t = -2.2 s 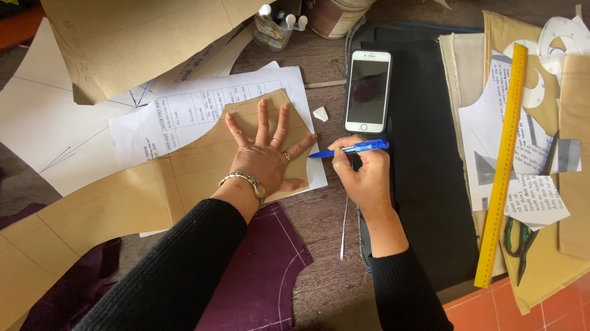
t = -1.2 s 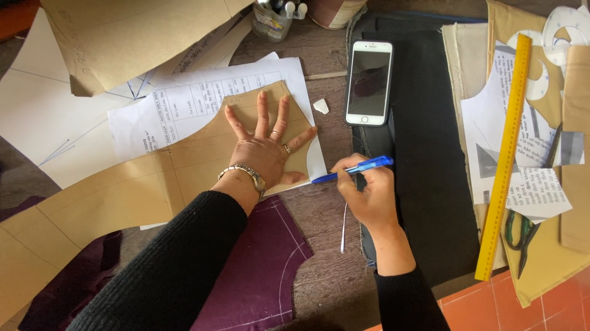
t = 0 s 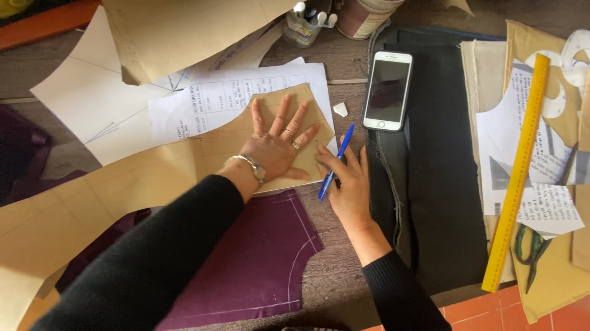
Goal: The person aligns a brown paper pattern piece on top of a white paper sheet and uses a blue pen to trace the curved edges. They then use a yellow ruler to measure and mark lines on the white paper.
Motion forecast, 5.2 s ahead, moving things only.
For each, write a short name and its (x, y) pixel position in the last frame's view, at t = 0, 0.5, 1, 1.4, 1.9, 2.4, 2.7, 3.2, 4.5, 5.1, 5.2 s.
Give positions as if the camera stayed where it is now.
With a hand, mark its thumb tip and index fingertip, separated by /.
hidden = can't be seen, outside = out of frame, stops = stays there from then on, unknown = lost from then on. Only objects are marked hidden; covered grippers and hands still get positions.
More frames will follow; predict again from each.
blue ballpoint pen: (336, 161) (336, 162) (351, 161) (326, 208) (287, 216) (279, 214) (282, 213) (305, 207) (313, 203) (327, 201) (324, 202)
left hand: (308, 180)/(317, 128) (259, 185)/(298, 165) (250, 188)/(306, 179) (251, 182)/(307, 176) (243, 189)/(310, 181) (241, 190)/(310, 181) (242, 188)/(310, 180) (246, 190)/(311, 180) (257, 182)/(311, 178) (262, 183)/(310, 178) (263, 184)/(311, 178)
right hand: (316, 168)/(315, 158) (316, 168)/(315, 160) (337, 165)/(333, 153) (313, 204)/(305, 200) (275, 214)/(266, 204) (266, 212)/(260, 203) (269, 211)/(262, 202) (293, 205)/(286, 198) (300, 199)/(295, 193) (315, 197)/(310, 191) (312, 198)/(308, 190)

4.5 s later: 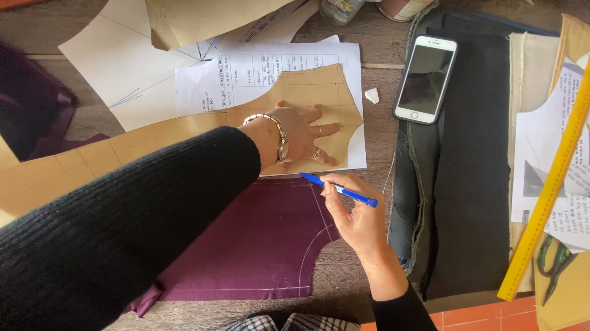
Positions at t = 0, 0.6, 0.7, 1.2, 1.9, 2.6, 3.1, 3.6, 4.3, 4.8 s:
blue ballpoint pen: (339, 189) (353, 189) (350, 189) (361, 189) (381, 187) (382, 186) (387, 185) (383, 185) (390, 184) (381, 186)
left hand: (280, 163)/(334, 164) (284, 165)/(334, 165) (285, 165)/(334, 164) (285, 166)/(334, 164) (283, 167)/(337, 163) (288, 158)/(340, 166) (300, 151)/(341, 166) stops
right hand: (325, 184)/(320, 177) (341, 184)/(336, 176) (338, 184)/(334, 175) (349, 183)/(344, 177) (367, 180)/(362, 175) (370, 178)/(364, 175) (375, 177)/(369, 175) (368, 177)/(364, 173) (376, 176)/(372, 173) (370, 178)/(363, 176)

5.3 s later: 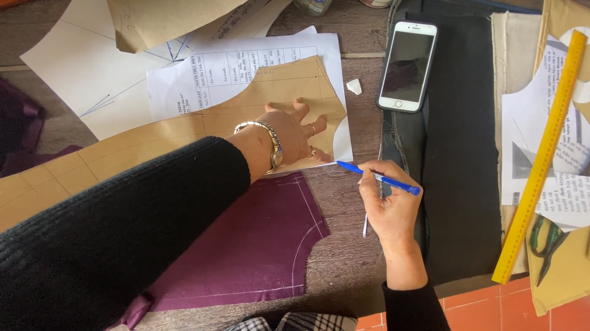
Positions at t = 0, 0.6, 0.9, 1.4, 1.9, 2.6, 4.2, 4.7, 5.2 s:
blue ballpoint pen: (379, 177) (377, 177) (371, 179) (351, 194) (419, 218) (443, 208) (532, 200) (549, 174) (561, 177)
long brown paper pattern piece: (175, 132) (175, 132) (175, 132) (175, 132) (175, 132) (141, 151) (140, 182) (95, 299) (95, 299)
yellow ruler: (542, 157) (542, 157) (542, 157) (542, 157) (542, 157) (542, 157) (537, 167) (537, 138) (556, 133)
white paper sheet with printed table: (239, 84) (239, 84) (239, 84) (239, 84) (239, 84) (239, 84) (239, 84) (239, 84) (263, 103)
left hand: (287, 149)/(320, 162) (288, 148)/(320, 162) (288, 149)/(322, 162) (275, 158)/(321, 156) (275, 153)/(327, 157) (269, 164)/(318, 128) (89, 149)/(113, 136) (162, 148)/(136, 137) (178, 122)/(169, 124)
right hand: (366, 170)/(359, 168) (363, 171)/(356, 168) (357, 173)/(352, 169) (339, 189)/(331, 182) (407, 221)/(399, 204) (420, 215)/(426, 197) (530, 191)/(550, 179) (508, 183)/(539, 172) (528, 190)/(553, 168)

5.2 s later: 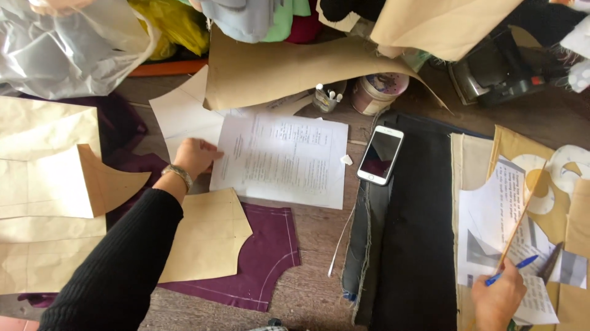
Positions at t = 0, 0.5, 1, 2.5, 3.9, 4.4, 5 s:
blue ballpoint pen: (512, 269) (533, 297) (346, 259) (287, 146) (312, 151) stops
yellow ruler: (514, 234) (554, 227) (300, 187) (175, 208) (191, 193) stops
white paper sheet with printed table: (281, 159) (259, 182) (293, 222) (297, 225) stops
left hand: (222, 154)/(216, 154) (204, 216)/(188, 205) (284, 307)/(295, 310) (245, 203)/(251, 174) (244, 182)/(247, 166) stops
right hand: (485, 277)/(504, 260) (498, 295)/(524, 278) (329, 273)/(332, 250) (278, 151)/(276, 151) (299, 158)/(302, 147) stops

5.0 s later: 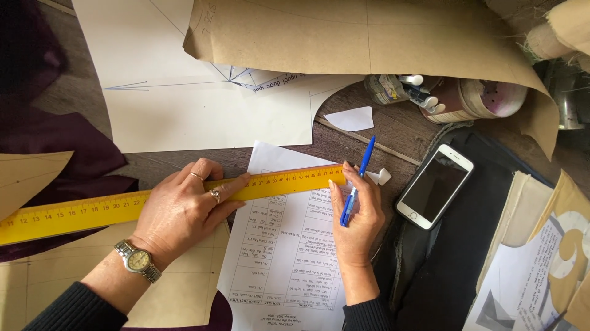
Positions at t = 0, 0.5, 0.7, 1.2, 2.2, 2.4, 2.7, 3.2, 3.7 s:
blue ballpoint pen: (358, 180) (357, 181) (357, 181) (358, 180) (396, 164) (389, 159) (388, 156) (386, 148) (387, 147)
right hand: (334, 183)/(343, 171) (334, 184)/(343, 171) (332, 183)/(343, 171) (333, 183)/(344, 171) (377, 155)/(377, 162) (374, 153)/(363, 148) (364, 157)/(364, 159) (362, 149)/(362, 155) (363, 149)/(365, 155)

